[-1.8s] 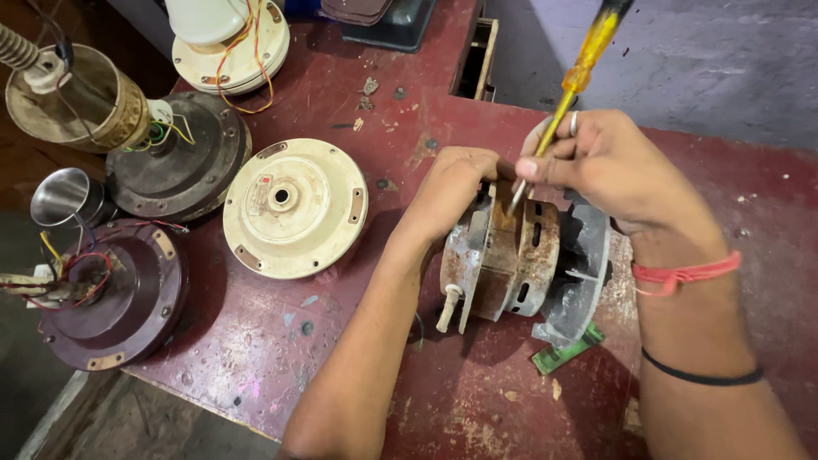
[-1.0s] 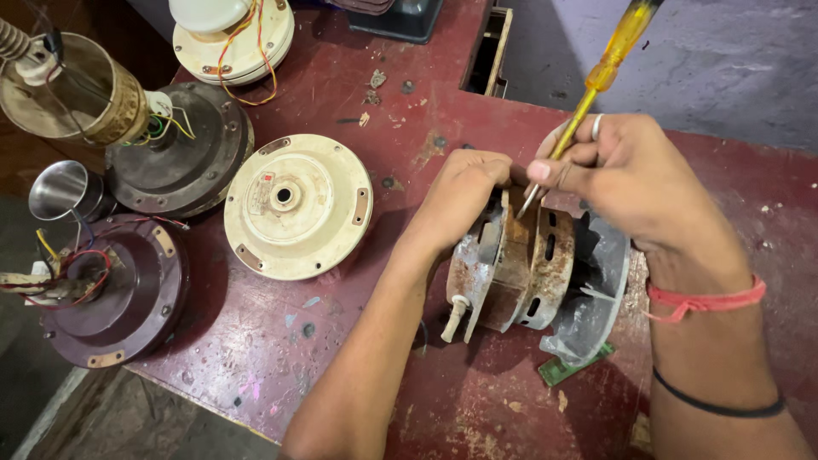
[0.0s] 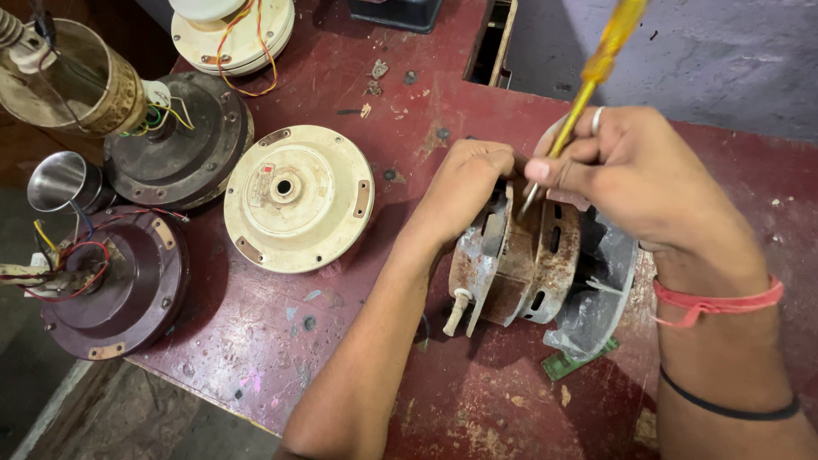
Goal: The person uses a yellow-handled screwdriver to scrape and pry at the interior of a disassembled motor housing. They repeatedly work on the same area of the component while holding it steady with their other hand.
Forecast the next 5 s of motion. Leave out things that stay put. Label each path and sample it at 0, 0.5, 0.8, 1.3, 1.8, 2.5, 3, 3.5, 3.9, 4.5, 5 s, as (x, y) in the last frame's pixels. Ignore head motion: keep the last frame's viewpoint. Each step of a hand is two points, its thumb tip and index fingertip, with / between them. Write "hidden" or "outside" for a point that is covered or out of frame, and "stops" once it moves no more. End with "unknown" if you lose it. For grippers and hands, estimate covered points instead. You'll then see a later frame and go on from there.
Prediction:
yellow-handled screwdriver: (594, 73) (589, 76) (593, 74) (602, 71) (716, 44) (723, 82) (622, 56) (611, 66) (589, 79) (610, 74) (591, 84)
left hand: (506, 158)/(497, 186) (507, 157)/(497, 186) (507, 157)/(499, 187) (507, 158)/(512, 188) (504, 155)/(534, 171) (503, 119)/(536, 163) (524, 139)/(536, 170) (520, 152)/(533, 170) stops
right hand: (529, 169)/(531, 166) (529, 169)/(530, 166) (525, 170)/(525, 163) (535, 167)/(538, 162) (646, 78)/(644, 75) (745, 68)/(705, 94) (580, 113)/(590, 86) (573, 121)/(609, 52) (564, 135)/(591, 77) (572, 126)/(605, 72) (560, 130)/(595, 85)

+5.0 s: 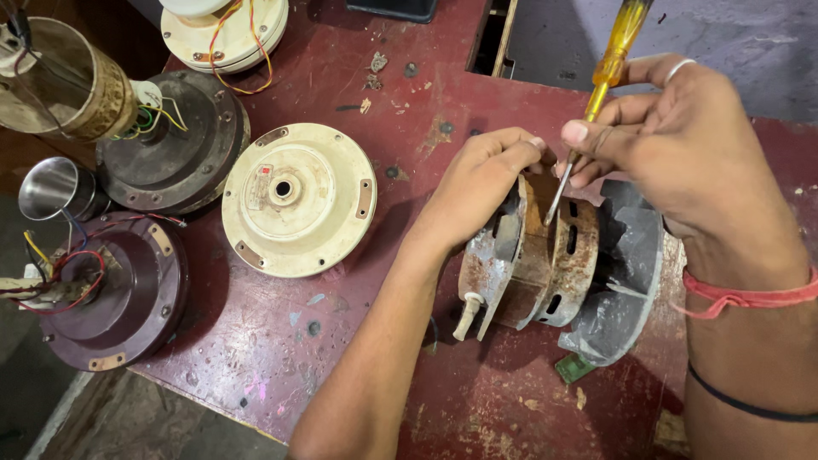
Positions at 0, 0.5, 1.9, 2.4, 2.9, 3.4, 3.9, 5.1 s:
yellow-handled screwdriver: (607, 74) (617, 67) (617, 69) (616, 73) (614, 72) (621, 70) (616, 61) (521, 85)
left hand: (534, 148)/(541, 168) (531, 149)/(541, 171) (535, 149)/(540, 172) (533, 152)/(543, 172) (533, 150)/(542, 169) (533, 150)/(537, 175) (538, 153)/(545, 169) (508, 156)/(527, 140)
right hand: (574, 125)/(610, 75) (579, 123)/(617, 70) (579, 123)/(616, 64) (577, 125)/(615, 68) (580, 124)/(619, 70) (583, 126)/(625, 63) (587, 124)/(609, 53) (538, 130)/(524, 116)

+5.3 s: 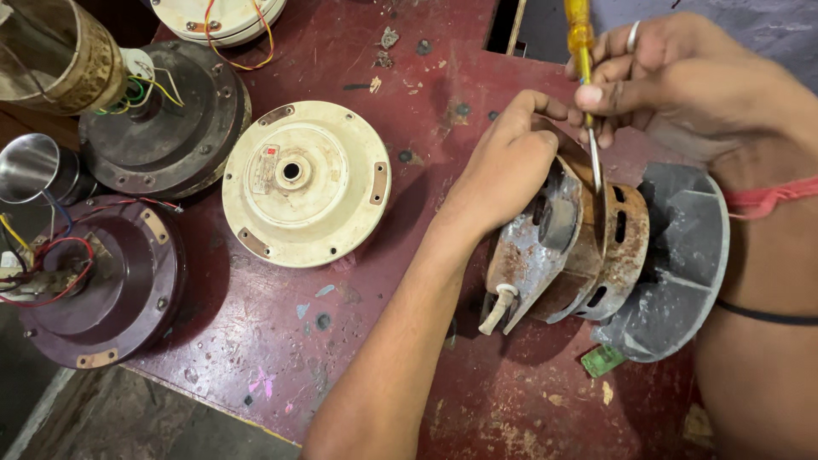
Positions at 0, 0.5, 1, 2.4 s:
left hand: (548, 135)/(564, 115) (546, 138)/(540, 104) (546, 133)/(548, 99) (543, 139)/(564, 114)
right hand: (580, 96)/(570, 85) (588, 101)/(582, 91) (587, 114)/(580, 98) (590, 113)/(585, 92)

